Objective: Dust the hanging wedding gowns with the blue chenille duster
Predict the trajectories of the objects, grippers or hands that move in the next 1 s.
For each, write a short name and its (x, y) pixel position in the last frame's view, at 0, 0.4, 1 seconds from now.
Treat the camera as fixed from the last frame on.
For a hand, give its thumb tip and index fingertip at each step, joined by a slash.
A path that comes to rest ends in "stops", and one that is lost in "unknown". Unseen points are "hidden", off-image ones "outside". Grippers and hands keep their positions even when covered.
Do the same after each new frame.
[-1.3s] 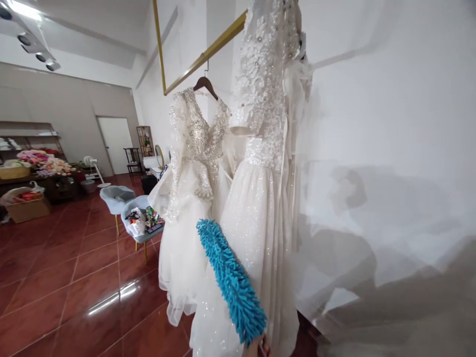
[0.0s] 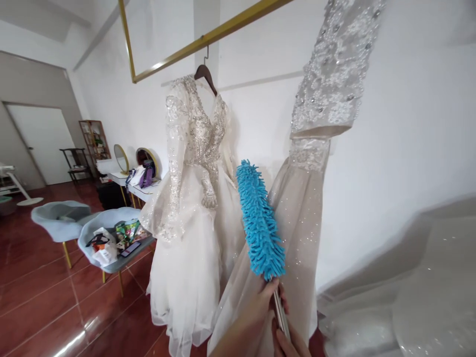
blue chenille duster: (261, 226) (250, 231) (235, 226)
left hand: (278, 277)/(282, 291) (250, 268)/(253, 277) (232, 254)/(235, 264)

